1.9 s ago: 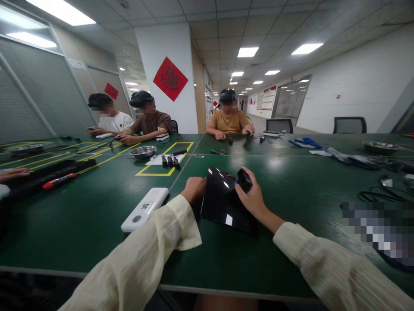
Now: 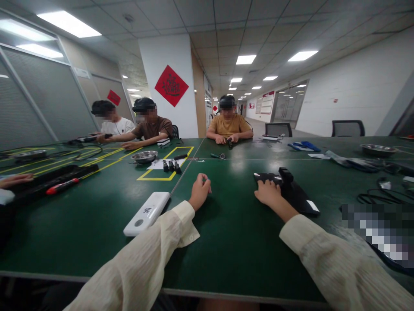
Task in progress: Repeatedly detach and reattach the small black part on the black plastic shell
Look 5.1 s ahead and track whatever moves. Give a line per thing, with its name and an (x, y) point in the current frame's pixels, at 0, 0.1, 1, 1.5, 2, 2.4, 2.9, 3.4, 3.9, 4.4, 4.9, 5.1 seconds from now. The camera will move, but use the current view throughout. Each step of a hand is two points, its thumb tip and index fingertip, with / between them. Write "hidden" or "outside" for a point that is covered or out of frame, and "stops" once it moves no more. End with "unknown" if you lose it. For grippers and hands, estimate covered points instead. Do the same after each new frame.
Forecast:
glossy black plastic shell: (288, 192) (296, 191) (308, 184) (313, 183) (306, 183) (306, 183) (306, 183) (306, 183) (306, 183) (307, 181) (308, 182) (300, 169)
small black hinged part: (286, 176) (294, 176) (307, 170) (311, 169) (310, 168) (310, 168) (307, 165) (223, 180) (205, 194) stops
left hand: (209, 181)/(208, 180) (209, 182)/(208, 181) (209, 185)/(209, 185) (211, 187)/(211, 185) (218, 185)/(215, 187) (219, 184)/(216, 187) (216, 181)/(215, 183) (203, 176)/(204, 175) (233, 201)/(236, 203) (236, 206)/(237, 207) (237, 205)/(237, 206) (241, 208)/(239, 209)
right hand: (257, 191)/(259, 184) (265, 189)/(266, 184) (287, 184)/(275, 180) (289, 179)/(284, 172) (301, 170)/(321, 163) (308, 172)/(312, 163) (306, 168)/(306, 161) (232, 195)/(222, 190) (247, 178)/(243, 172) (291, 181)/(309, 171) (290, 182)/(304, 173) (279, 179)/(291, 165)

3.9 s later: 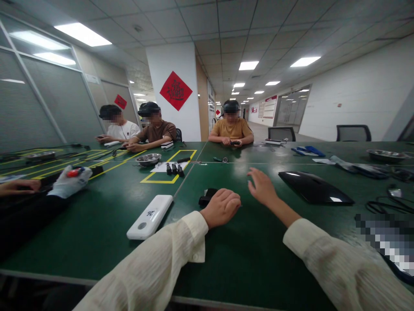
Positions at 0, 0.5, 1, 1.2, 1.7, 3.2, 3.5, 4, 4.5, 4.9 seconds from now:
glossy black plastic shell: (314, 187) (312, 186) (313, 188) (304, 175) (249, 191) (251, 195) stops
smartphone: (389, 245) (389, 245) (389, 245) (389, 245) (389, 245) (389, 245) (389, 245) (389, 245) (363, 234) (323, 208)
left hand: (237, 206)/(239, 208) (240, 211)/(241, 212) (240, 209)/(240, 211) (245, 213)/(242, 214) (246, 214)/(242, 213) (242, 217)/(242, 216) (242, 221)/(241, 219) (245, 224)/(243, 221) stops
right hand: (250, 183)/(246, 176) (295, 186)/(313, 176) (294, 187)/(308, 179) (283, 184)/(295, 169) (242, 199)/(244, 189) (269, 185)/(264, 180) (271, 182)/(267, 175) unknown

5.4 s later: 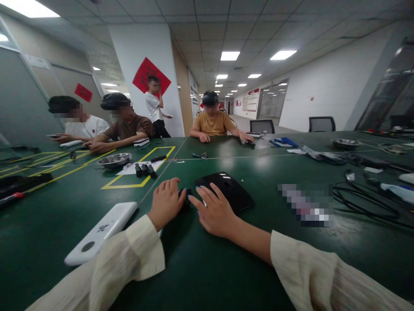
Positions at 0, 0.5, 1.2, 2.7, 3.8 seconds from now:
glossy black plastic shell: (225, 191) (225, 191) (225, 191) (217, 198) (215, 198)
small black hinged part: (186, 198) (182, 197) (181, 192) (226, 174) (218, 181)
left hand: (185, 189)/(180, 182) (185, 205)/(184, 196) (184, 194)/(176, 182) (189, 190)/(191, 194) (198, 196)/(206, 204)
right hand: (200, 213)/(190, 199) (202, 229)/(192, 212) (205, 225)/(195, 209) (224, 179)/(223, 169) (214, 188)/(207, 181)

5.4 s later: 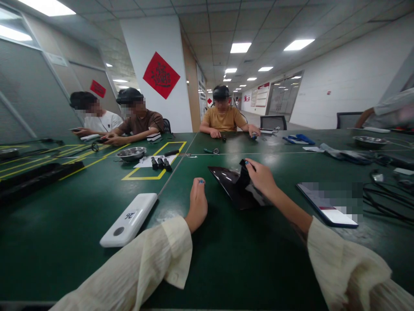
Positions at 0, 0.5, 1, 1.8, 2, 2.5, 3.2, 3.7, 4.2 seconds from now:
glossy black plastic shell: (238, 187) (232, 188) (232, 189) (228, 189) (226, 189) stops
small black hinged part: (244, 173) hidden hidden hidden (239, 180) stops
left hand: (201, 182)/(206, 188) (219, 189)/(220, 194) (219, 191)/(220, 196) unknown

